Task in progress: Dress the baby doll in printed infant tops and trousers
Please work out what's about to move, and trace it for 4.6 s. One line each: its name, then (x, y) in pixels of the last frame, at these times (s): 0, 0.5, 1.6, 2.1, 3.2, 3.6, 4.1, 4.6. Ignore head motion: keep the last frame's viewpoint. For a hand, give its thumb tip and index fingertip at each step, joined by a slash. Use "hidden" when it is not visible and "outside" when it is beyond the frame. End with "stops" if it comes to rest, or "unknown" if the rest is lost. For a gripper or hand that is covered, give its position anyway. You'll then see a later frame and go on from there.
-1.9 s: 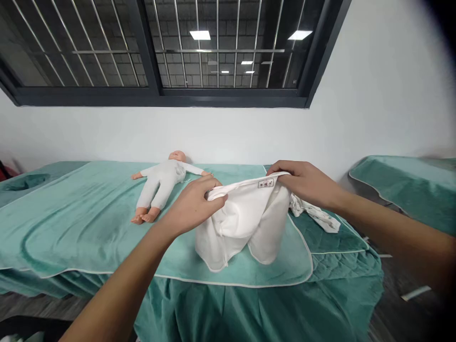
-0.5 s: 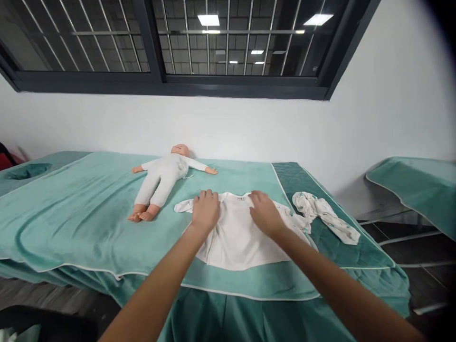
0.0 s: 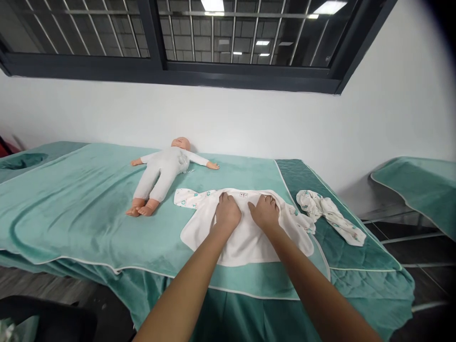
white printed infant top: (246, 228) (243, 217) (244, 198) (243, 199) stops
left hand: (235, 204)/(233, 198) (233, 192)/(226, 180) (236, 176)/(226, 165) (236, 177)/(226, 166) (235, 180)/(226, 174) (235, 180)/(228, 175) stops
right hand: (252, 203)/(262, 197) (250, 194)/(260, 184) (251, 180)/(259, 169) (250, 181)/(258, 173) (249, 182)/(254, 181) (242, 185)/(244, 178) unknown

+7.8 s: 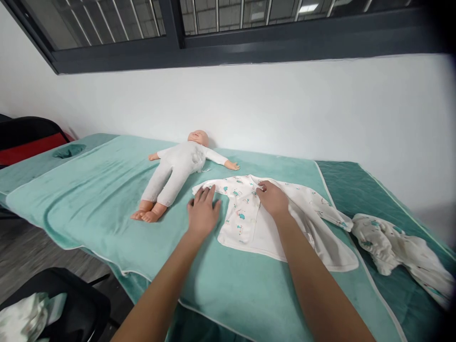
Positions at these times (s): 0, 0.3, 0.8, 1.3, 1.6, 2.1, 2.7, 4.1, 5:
left hand: (218, 200)/(215, 186) (208, 196)/(204, 181) (209, 195)/(202, 184) (199, 180)/(195, 182) (197, 188)/(197, 181) (202, 184)/(203, 178) (244, 250)/(257, 234) (220, 225)/(224, 226) (215, 231)/(217, 216)
right hand: (261, 189)/(259, 185) (260, 189)/(259, 185) (261, 189)/(259, 185) (261, 190)/(259, 186) (260, 190)/(258, 186) (260, 191)/(258, 187) (258, 190)/(258, 187) (251, 182)/(247, 179) (231, 200)/(229, 188)

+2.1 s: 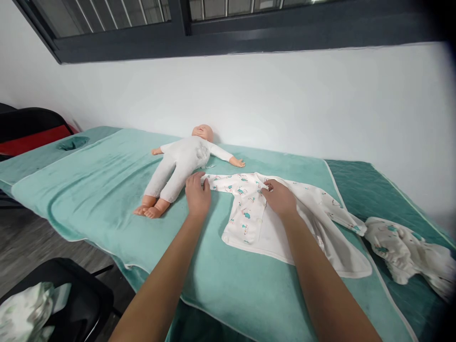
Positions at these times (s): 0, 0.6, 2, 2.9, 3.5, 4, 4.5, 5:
left hand: (206, 180)/(207, 174) (249, 251)/(263, 234) (225, 224)/(228, 225) (220, 229)/(222, 215) (214, 213)/(211, 209) (203, 208)/(204, 204) stops
right hand: (266, 189)/(264, 185) (264, 188)/(264, 186) (258, 180)/(253, 177) (236, 198)/(234, 186) unknown

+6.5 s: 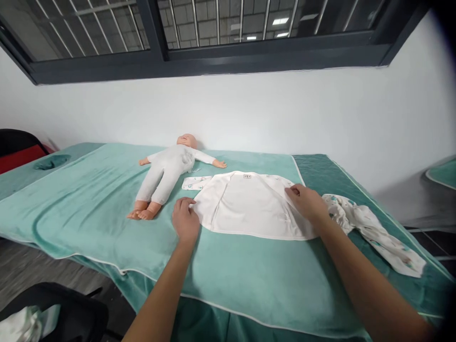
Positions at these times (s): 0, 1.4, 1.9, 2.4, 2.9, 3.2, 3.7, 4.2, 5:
white printed infant top: (248, 204) (249, 205) (249, 205) (248, 205) (248, 206) (248, 204) (244, 203) (238, 202) (241, 203)
left hand: (188, 211)/(195, 204) (191, 207)/(197, 204) (192, 207)/(197, 204) (192, 207)/(197, 205) (192, 207)/(197, 205) (192, 207)/(197, 205) (194, 206)/(196, 200) (267, 191)/(264, 190) (281, 191)/(285, 188)
right hand: (288, 189)/(290, 191) (328, 192)/(323, 179) (319, 187)/(312, 179) (297, 189)/(293, 186) (291, 206)/(299, 210) (294, 204)/(299, 207) (272, 235)/(274, 220) (267, 226)/(263, 227) (317, 217)/(318, 215)

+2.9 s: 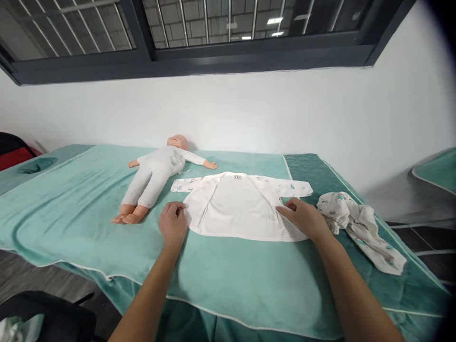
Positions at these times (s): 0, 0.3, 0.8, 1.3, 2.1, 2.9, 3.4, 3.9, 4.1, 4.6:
white printed infant top: (239, 207) (239, 205) (235, 204) (229, 204) (231, 204) (239, 214) stops
baby doll: (162, 165) (162, 165) (162, 165) (162, 165) (162, 165) (162, 165) (160, 167) (204, 170) (242, 184) (247, 188)
left hand: (179, 210)/(185, 208) (179, 211)/(185, 209) (180, 210)/(183, 204) (256, 192)/(253, 191) (268, 192)/(272, 189) (165, 194)/(169, 181) (144, 166)/(151, 174) (189, 175)/(197, 173) (227, 193)/(229, 186) (222, 190)/(225, 194)
right hand: (278, 207)/(287, 211) (280, 206)/(286, 208) (258, 237)/(260, 222) (253, 228)/(249, 229) (302, 218)/(304, 216) (199, 176)/(201, 168) (169, 144)/(178, 148) unknown

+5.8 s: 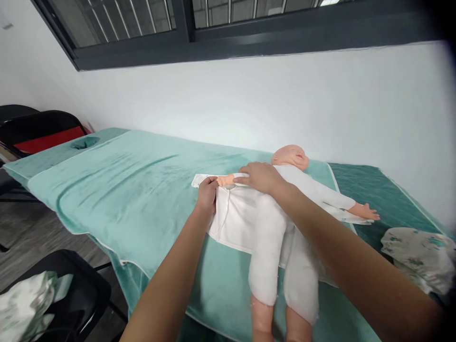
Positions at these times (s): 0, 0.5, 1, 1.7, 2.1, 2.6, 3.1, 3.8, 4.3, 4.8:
white printed infant top: (239, 219) (238, 219) (234, 217) (235, 217) (239, 221) (238, 220) (238, 217) (233, 214) (233, 192) (242, 190)
baby doll: (286, 204) (287, 204) (285, 204) (285, 203) (286, 203) (285, 200) (280, 200) (270, 201) stops
left hand: (224, 181)/(221, 180) (226, 180)/(226, 182) (224, 181)/(227, 182) (228, 189)/(230, 190) (239, 185)/(241, 185) (239, 186)/(240, 184) (251, 170)/(251, 175) (259, 166)/(260, 170) (272, 183)/(279, 182) (300, 215)/(302, 201)
right hand: (234, 178)/(239, 175) (237, 180)/(245, 180) (240, 175)/(242, 173) (240, 179)/(242, 173) (246, 177)/(239, 173) (322, 179)/(320, 182) (316, 187)/(310, 181) (297, 196)/(293, 180) stops

